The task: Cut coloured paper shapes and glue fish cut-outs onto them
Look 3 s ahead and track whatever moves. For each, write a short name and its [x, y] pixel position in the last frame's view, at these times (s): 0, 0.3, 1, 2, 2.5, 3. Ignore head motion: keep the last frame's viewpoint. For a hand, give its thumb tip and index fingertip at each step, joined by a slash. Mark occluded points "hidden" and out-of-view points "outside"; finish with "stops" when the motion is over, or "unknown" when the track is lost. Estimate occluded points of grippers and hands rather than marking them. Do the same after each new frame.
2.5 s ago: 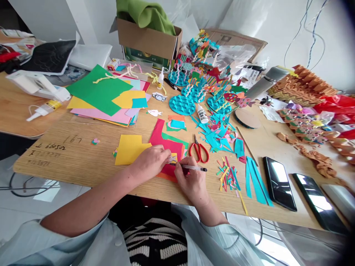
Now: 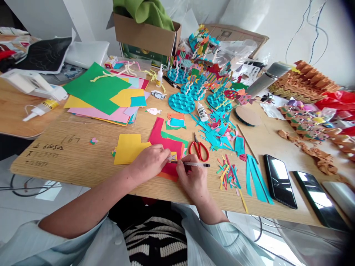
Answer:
clear pen with black ends: [192, 164] [193, 164] [193, 164] [191, 165] [200, 167] [180, 167]
left hand: [170, 157]/[168, 158] [171, 157]/[168, 158] [170, 158]/[167, 158] [170, 157]/[168, 158] [170, 158]/[168, 159] [161, 158]/[168, 158]
right hand: [180, 162]/[181, 166] [181, 161]/[182, 165] [180, 161]/[182, 165] [179, 163]/[180, 166] [185, 161]/[186, 165] [183, 161]/[176, 160]

